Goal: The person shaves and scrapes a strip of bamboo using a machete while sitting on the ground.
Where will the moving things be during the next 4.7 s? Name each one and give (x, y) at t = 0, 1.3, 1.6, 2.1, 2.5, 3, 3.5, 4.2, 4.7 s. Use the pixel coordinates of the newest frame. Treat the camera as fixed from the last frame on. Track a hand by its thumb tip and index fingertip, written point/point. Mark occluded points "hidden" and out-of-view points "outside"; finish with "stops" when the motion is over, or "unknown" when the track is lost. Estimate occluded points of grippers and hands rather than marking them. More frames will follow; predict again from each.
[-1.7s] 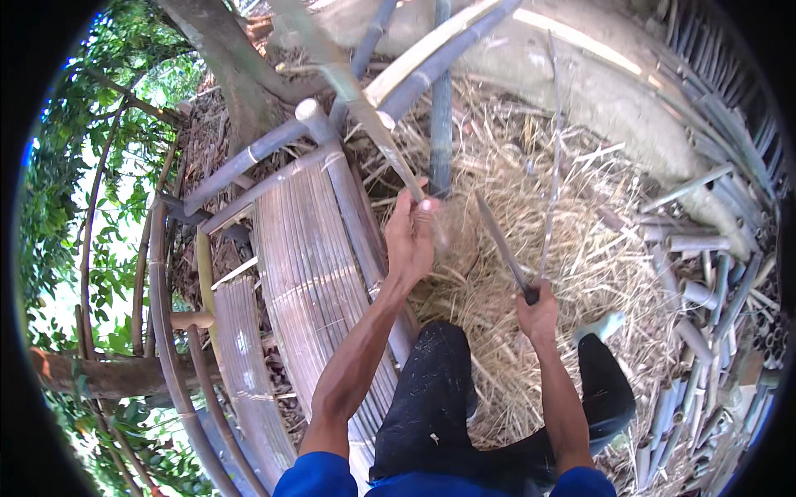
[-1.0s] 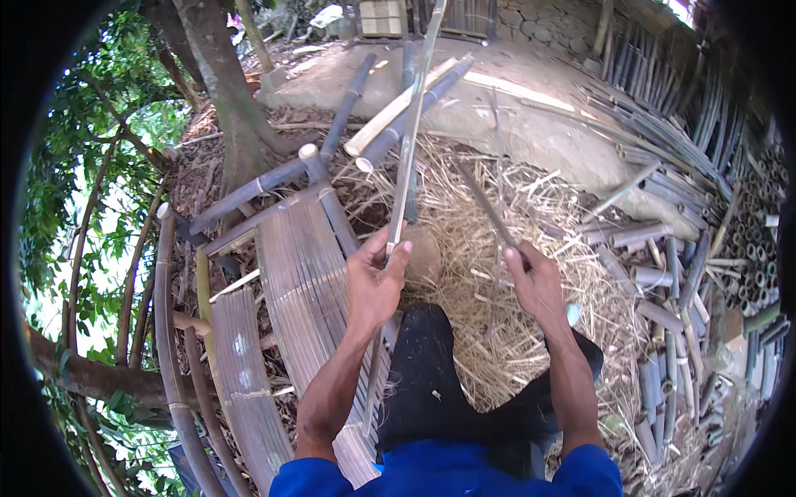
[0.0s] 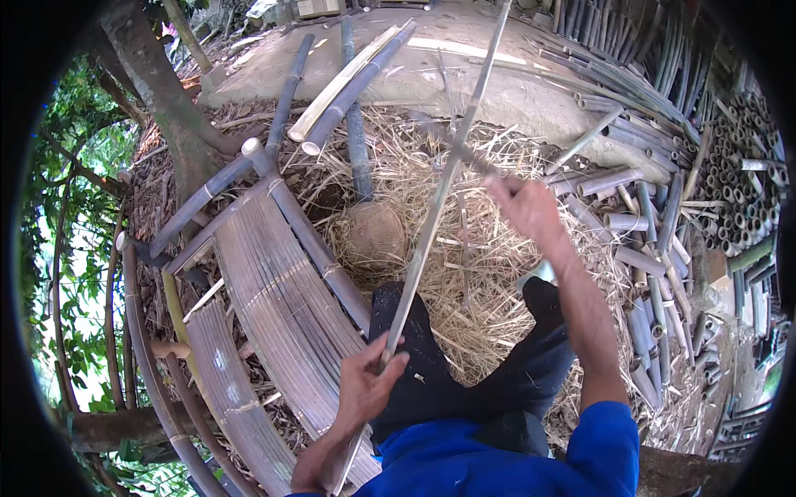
machete: (470, 155) (504, 144) (545, 121) (427, 308) (537, 156) (421, 268) (413, 285) (522, 188) (451, 239)
long thin bamboo strip: (427, 236) (442, 259) (415, 244) (425, 253) (453, 271) (395, 266) (404, 276) (456, 308) (421, 284)
left hand: (407, 354)/(405, 337) (389, 377)/(394, 369) (368, 368)/(372, 357) (417, 335)/(415, 319) (400, 393)/(399, 378) (405, 313)/(402, 288) (407, 331)/(408, 305) (382, 431)/(385, 405) (414, 320)/(416, 306)
right hand: (490, 187)/(507, 202) (506, 180)/(526, 190) (545, 153)/(549, 172) (436, 316)/(459, 301) (529, 178)/(537, 197) (439, 291)/(458, 285) (431, 303)/(459, 294) (508, 204)/(506, 224) (459, 267)/(471, 271)

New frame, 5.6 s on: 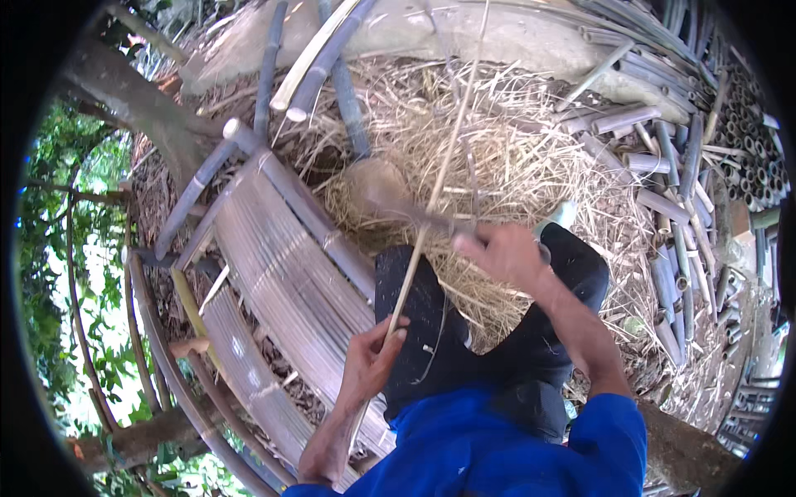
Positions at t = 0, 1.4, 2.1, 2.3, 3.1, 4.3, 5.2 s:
machete: (442, 225) (460, 187) (491, 148) (602, 179) (438, 226) (495, 141) (538, 151)
long thin bamboo strip: (420, 239) (426, 252) (425, 259) (453, 259) (415, 244) (444, 251) (433, 263)
left hand: (400, 334)/(405, 326) (412, 332)/(415, 316) (381, 411)/(383, 393) (376, 426)/(382, 410) (405, 326)/(408, 301) (385, 381)/(395, 373) (354, 418)/(346, 401)
right hand: (455, 246)/(475, 244) (470, 236)/(492, 242) (525, 172)/(535, 185) (584, 140)/(584, 150) (452, 246)/(483, 232) (508, 160)/(520, 187) (526, 139)/(529, 164)

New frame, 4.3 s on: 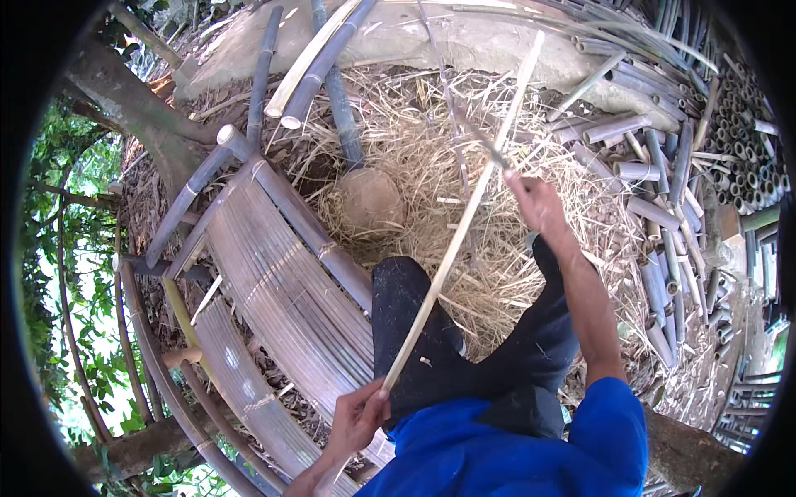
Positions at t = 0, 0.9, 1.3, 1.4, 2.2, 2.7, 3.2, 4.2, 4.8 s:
machete: (495, 154) (537, 164) (496, 198) (470, 216) (365, 243) (390, 244) (311, 261) (318, 249) (347, 220)
long thin bamboo strip: (445, 263) (433, 275) (326, 299) (313, 288) (297, 283) (289, 256) (313, 249) (312, 263) (318, 252)
left hand: (387, 393)/(396, 384) (356, 429)/(347, 412) (168, 432)/(146, 430) (152, 453)/(125, 430) (162, 487)/(173, 420) (205, 382)/(236, 299) (241, 339)/(267, 298) (219, 366)/(252, 321) (216, 347)/(251, 308)
right hand: (508, 173)/(518, 200) (526, 153)/(527, 177) (473, 191)/(473, 203) (445, 205)/(446, 217) (402, 263)/(399, 253) (420, 274)/(415, 251) (373, 269)/(378, 246) (373, 275)/(371, 254) (385, 245)/(386, 236)

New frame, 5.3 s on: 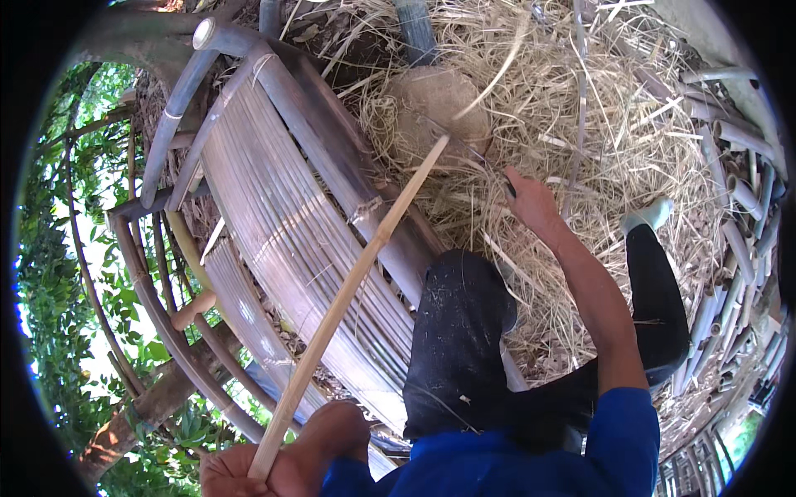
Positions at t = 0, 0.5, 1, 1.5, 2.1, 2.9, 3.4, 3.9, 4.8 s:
machete: (476, 155) (417, 259) (332, 355) (466, 160) (316, 314) (373, 197) (498, 164) (333, 288) (412, 252)
long thin bamboo strip: (336, 311) (338, 361) (349, 361) (350, 327) (312, 357) (311, 339) (284, 306) (317, 353) (330, 359)
left hand: outside outside outside outside outside outside (172, 487)/(187, 470) outside outside
right hand: (494, 195)/(496, 183) (452, 280)/(470, 261) (440, 315)/(453, 293) (485, 187)/(497, 179) (411, 336)/(422, 302) (431, 255)/(445, 238) (502, 196)/(515, 185) (428, 312)/(439, 282) (443, 279)/(452, 256)

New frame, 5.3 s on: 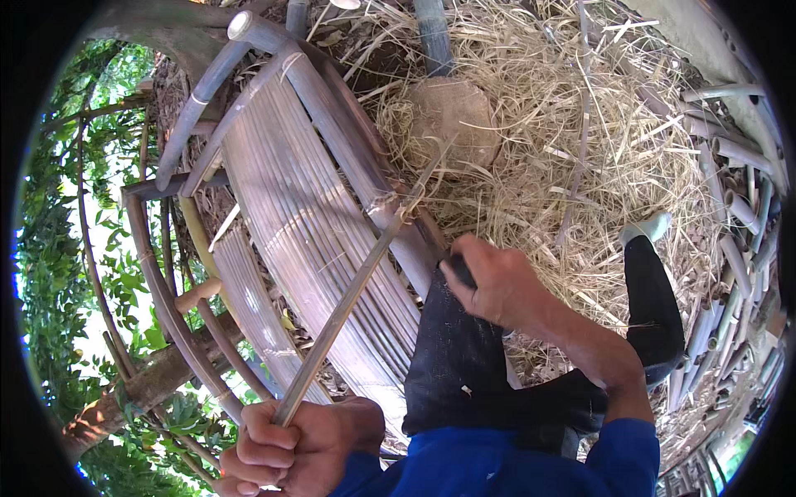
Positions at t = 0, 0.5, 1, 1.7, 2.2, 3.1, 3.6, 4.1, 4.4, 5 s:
machete: (386, 232) (390, 215) (469, 169) (509, 189) (585, 202) (604, 216) (582, 216) (583, 225) (577, 219) (581, 234)
long thin bamboo strip: (345, 307) (342, 284) (317, 291) (239, 310) (248, 330) (340, 392) (312, 363) (315, 326) (314, 326) (304, 297)
left hand: outside/(269, 492) outside/(246, 481) (206, 487)/(238, 461) (152, 408)/(180, 385) (275, 316)/(268, 313) (371, 382)/(366, 366) (329, 382)/(315, 370) (331, 342)/(317, 332) (329, 342)/(319, 332) (303, 325)/(294, 316)
right hand: (448, 257)/(461, 242) (463, 232)/(475, 218) (502, 199)/(512, 190) (521, 225)/(535, 216) (551, 260)/(560, 254) (560, 256)/(573, 251) (555, 265)/(565, 260) (555, 276)/(565, 270) (552, 273)/(564, 268) (552, 268)/(561, 272)

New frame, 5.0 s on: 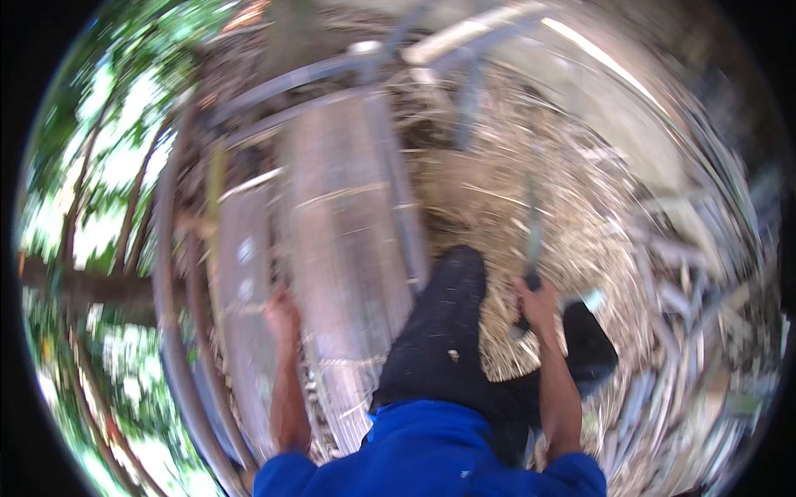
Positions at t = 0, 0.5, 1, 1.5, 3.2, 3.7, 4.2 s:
machete: (532, 255) (554, 256) (527, 236) (554, 255) (583, 300) (568, 308) (562, 299)
long thin bamboo strip: (542, 149) (542, 149) (570, 143) (606, 169) (370, 68) hidden hidden
left hand: (282, 297)/(275, 288) (300, 275)/(295, 264) (335, 254)/(331, 252) (415, 211)/(415, 206) unknown
right hand: (510, 278)/(516, 284) (537, 279)/(546, 282) (517, 257)/(526, 265) (538, 279)/(549, 281) (556, 326)/(566, 324) (554, 333)/(564, 321) (550, 334)/(562, 319)

